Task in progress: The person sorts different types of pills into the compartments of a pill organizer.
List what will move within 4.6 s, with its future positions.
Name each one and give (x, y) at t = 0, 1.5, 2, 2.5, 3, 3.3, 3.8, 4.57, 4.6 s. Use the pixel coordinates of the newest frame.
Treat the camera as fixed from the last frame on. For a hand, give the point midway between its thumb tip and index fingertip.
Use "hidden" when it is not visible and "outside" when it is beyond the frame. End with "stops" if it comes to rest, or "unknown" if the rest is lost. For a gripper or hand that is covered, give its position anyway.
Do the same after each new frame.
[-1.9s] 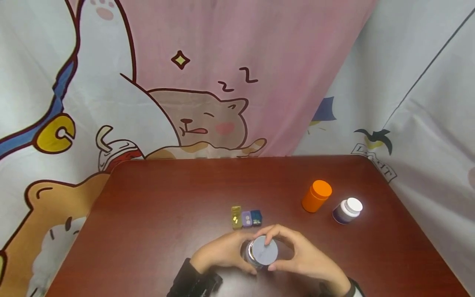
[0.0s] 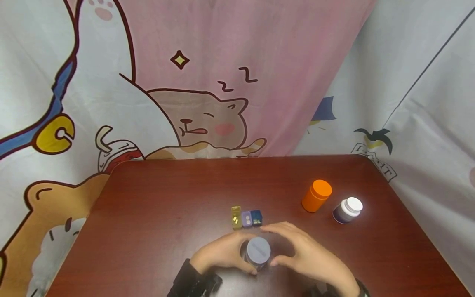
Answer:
right hand: (264, 250) (250, 258) (251, 258) (262, 247) (256, 255) (248, 261) (242, 255) (258, 254) (258, 254)

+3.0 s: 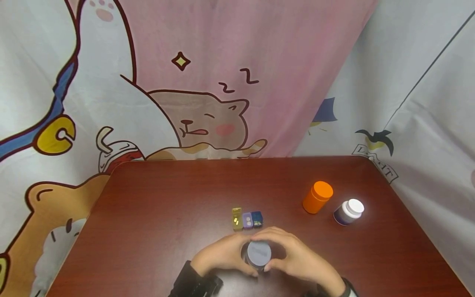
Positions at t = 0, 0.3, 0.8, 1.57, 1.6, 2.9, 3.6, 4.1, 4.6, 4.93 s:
gray pill bottle: (255, 257) (255, 256) (254, 257) (255, 257) (255, 256) (253, 251) (266, 241) (281, 211) (281, 196) (281, 196)
gray bottle cap: (259, 252) (259, 253) (257, 253) (259, 252) (259, 252) (257, 246) (271, 233) (286, 204) (284, 188) (285, 188)
left hand: (262, 264) (264, 260) (261, 261) (261, 265) (261, 265) (259, 255) (259, 245) (255, 242) stops
right hand: (257, 257) (249, 263) (243, 257) (259, 256) (259, 256) (245, 253) (261, 236) (277, 203) (277, 185) (278, 185)

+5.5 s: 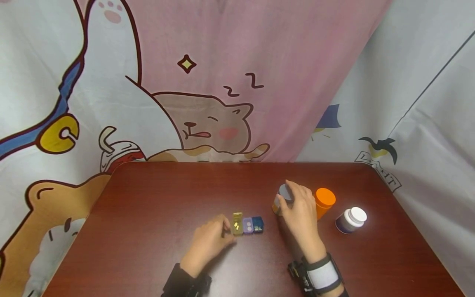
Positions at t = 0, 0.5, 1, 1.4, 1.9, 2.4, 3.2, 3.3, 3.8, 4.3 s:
left hand: (233, 238) (233, 226) (233, 225) (233, 224) (232, 224) (233, 225) (233, 225) (233, 225) (234, 226) (236, 229)
right hand: (281, 191) (244, 211) (236, 225) (233, 234) (233, 241) stops

